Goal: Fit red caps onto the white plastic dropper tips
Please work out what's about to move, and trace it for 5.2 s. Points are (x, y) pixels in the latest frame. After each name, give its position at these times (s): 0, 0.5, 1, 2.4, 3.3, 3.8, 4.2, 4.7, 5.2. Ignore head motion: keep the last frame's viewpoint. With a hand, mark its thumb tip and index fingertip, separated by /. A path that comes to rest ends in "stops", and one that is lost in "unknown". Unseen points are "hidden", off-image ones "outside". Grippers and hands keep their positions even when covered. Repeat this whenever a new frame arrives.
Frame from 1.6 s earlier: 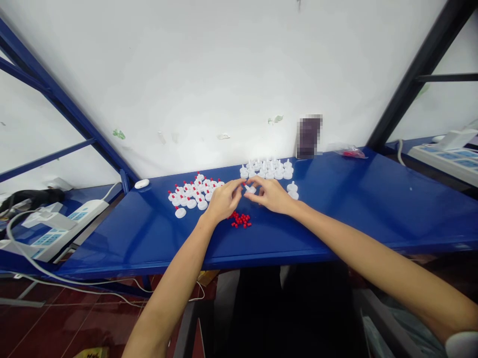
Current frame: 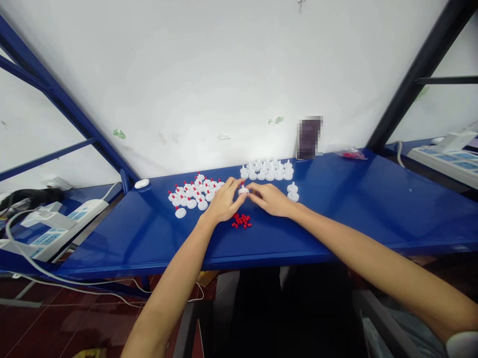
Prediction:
white plastic dropper tip: (243, 191) (242, 191) (229, 191) (222, 187) (223, 188) (223, 188) hidden hidden hidden
small red cap: hidden hidden hidden hidden hidden (231, 214) (236, 180) (245, 182) (244, 181)
left hand: (246, 194)/(248, 181) (239, 188)/(240, 187) (226, 184)/(227, 184) (224, 184)/(227, 181) (219, 209)/(226, 211) (231, 219)/(231, 219) (237, 181)/(236, 181) (243, 188)/(246, 184) (242, 188)/(246, 181)
right hand: (248, 196)/(244, 194) (256, 194)/(249, 185) (264, 185)/(264, 175) (255, 193)/(248, 185) (252, 200)/(249, 196) (252, 200)/(250, 195) (251, 191)/(254, 193) (250, 195)/(245, 187) (250, 193)/(247, 188)

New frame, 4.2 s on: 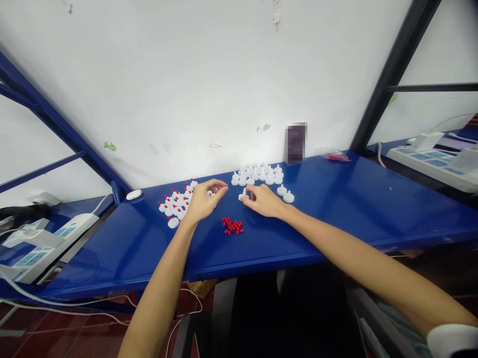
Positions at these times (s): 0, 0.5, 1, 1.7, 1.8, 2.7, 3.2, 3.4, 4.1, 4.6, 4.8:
white plastic dropper tip: (243, 197) (241, 196) (242, 196) (242, 195) (242, 195) (236, 197) (235, 197) (235, 196) (232, 200) (233, 202) (239, 200)
small red cap: (226, 188) (235, 190) (235, 189) (238, 187) (238, 187) (236, 191) (234, 191) (233, 191) (234, 193) stops
left hand: (228, 189)/(227, 189) (234, 195)/(237, 191) (233, 195)/(237, 188) (239, 202)/(240, 186) (237, 201)/(239, 186) (235, 199)/(238, 188) (235, 198)/(237, 190) (236, 197)/(236, 192) (233, 201)/(231, 200) (233, 203)/(231, 202) (238, 204)/(235, 197)
right hand: (242, 198)/(245, 200) (241, 202)/(236, 194) (241, 200)/(239, 195) (240, 198)/(239, 196) (239, 199)/(240, 197) (241, 202)/(237, 200) (240, 203)/(236, 200) (240, 203)/(236, 200) (238, 205)/(233, 205) (239, 206)/(234, 205) (243, 200)/(235, 199)

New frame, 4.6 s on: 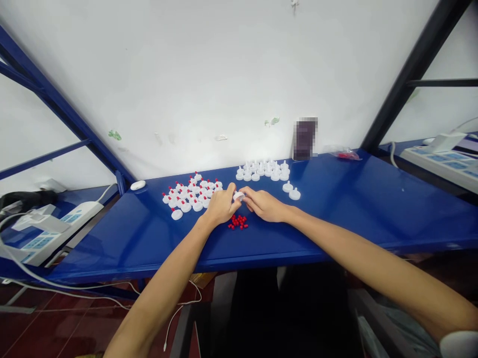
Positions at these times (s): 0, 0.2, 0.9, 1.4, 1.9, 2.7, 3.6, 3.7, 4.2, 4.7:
white plastic dropper tip: (238, 196) (244, 193) (241, 192) (228, 194) stops
white plastic dropper tip: hidden hidden hidden hidden hidden (245, 184) (234, 179) (234, 179) (233, 182) (254, 189)
left hand: (238, 197)/(235, 196) (243, 197)/(239, 191) (237, 187)/(237, 191) (229, 185)/(228, 194) (222, 178)/(218, 194) (228, 192)/(223, 202) (231, 196)/(226, 203) (231, 196)/(226, 202) (226, 194)/(221, 207) (220, 215)/(222, 216)
right hand: (245, 200)/(239, 199) (248, 194)/(240, 192) (250, 197)/(238, 186) (253, 195)/(248, 185) (250, 191)/(248, 187) (252, 193)/(244, 183) (247, 197)/(241, 191) (246, 196)/(240, 190) (239, 191)/(236, 190) (254, 194)/(255, 194)

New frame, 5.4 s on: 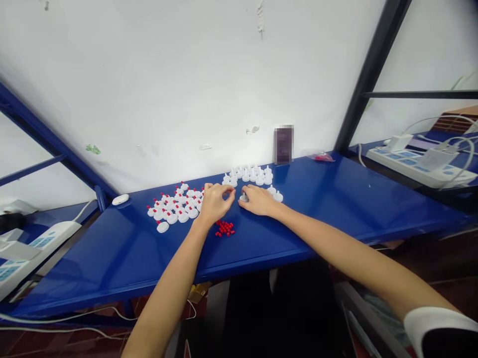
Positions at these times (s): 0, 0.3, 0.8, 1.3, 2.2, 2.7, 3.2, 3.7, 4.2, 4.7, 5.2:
white plastic dropper tip: (243, 198) (238, 194) (239, 194) (238, 196) (235, 198) (234, 196) (232, 199) (230, 200) (230, 198) (234, 198) (231, 192)
small red cap: (234, 189) (223, 190) (228, 186) (229, 188) (231, 190) (230, 188) (229, 190) (228, 192) (228, 192) (231, 193) (228, 188)
left hand: (233, 191)/(234, 193) (225, 193)/(226, 196) (229, 195)/(229, 187) (228, 195)/(231, 188) (227, 192)/(233, 190) (227, 195)/(232, 189) (232, 201)/(232, 190) (232, 201)/(231, 197) (230, 200)/(230, 199) (234, 201)/(235, 189) (223, 190)/(228, 189)
right hand: (240, 201)/(243, 196) (236, 197)/(235, 192) (238, 199)/(234, 189) (235, 201)/(237, 202) (232, 204)/(234, 202) (232, 201)/(235, 201) (233, 200)/(233, 204) (235, 203)/(239, 208) (234, 203)/(235, 206) (237, 199)/(233, 201) (244, 190)/(238, 189)

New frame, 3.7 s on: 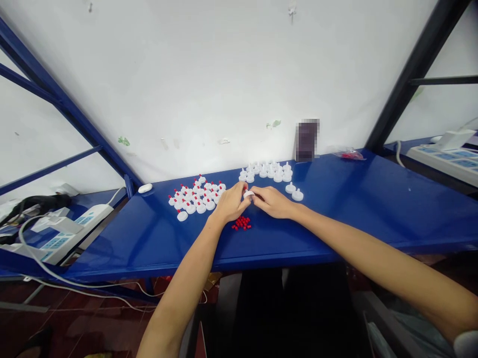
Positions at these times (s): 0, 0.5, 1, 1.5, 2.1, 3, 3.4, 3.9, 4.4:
white plastic dropper tip: (248, 194) (248, 192) (252, 192) (249, 186) (233, 195) (228, 189) stops
white plastic dropper tip: (291, 188) (291, 188) (291, 188) (291, 188) (278, 194) (258, 202) stops
left hand: (249, 195)/(249, 192) (248, 194)/(247, 193) (252, 195)/(253, 183) (242, 184)/(246, 183) (232, 196)/(235, 196) (224, 190)/(226, 186) (242, 190)/(243, 190) (251, 198)/(250, 202) (231, 214)/(232, 214)
right hand: (253, 198)/(256, 203) (252, 197)/(252, 200) (255, 193)/(250, 195) (262, 185)/(255, 184) (278, 185)/(282, 182) (259, 202)/(252, 195) (260, 209)/(255, 205) stops

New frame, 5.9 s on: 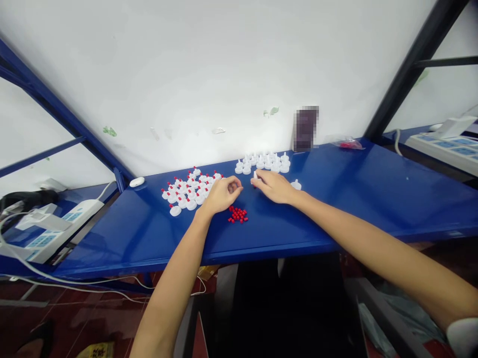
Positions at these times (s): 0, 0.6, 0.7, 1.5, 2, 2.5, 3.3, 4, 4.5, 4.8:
white plastic dropper tip: (255, 179) (256, 176) (256, 176) (251, 178) (250, 190) (250, 188) (247, 188) (244, 186) stops
small red cap: (241, 188) (241, 185) (241, 186) (243, 194) (242, 178) (245, 181) (247, 179) (243, 181) (242, 179) (239, 179)
left hand: (242, 189)/(241, 190) (241, 186)/(240, 189) (244, 190)/(239, 196) (244, 195)/(245, 195) (241, 181)/(244, 177) (247, 180)/(245, 179) (248, 193)/(252, 179) (242, 190)/(247, 177) (243, 187)/(244, 177) (242, 189)/(241, 182)
right hand: (252, 181)/(258, 185) (254, 176)/(260, 182) (254, 175)/(260, 182) (251, 177)/(254, 186) (247, 197)/(251, 192) (248, 194)/(249, 188) (247, 186)/(249, 192) (250, 191)/(247, 192) (248, 189)/(244, 187) (249, 189)/(244, 186)

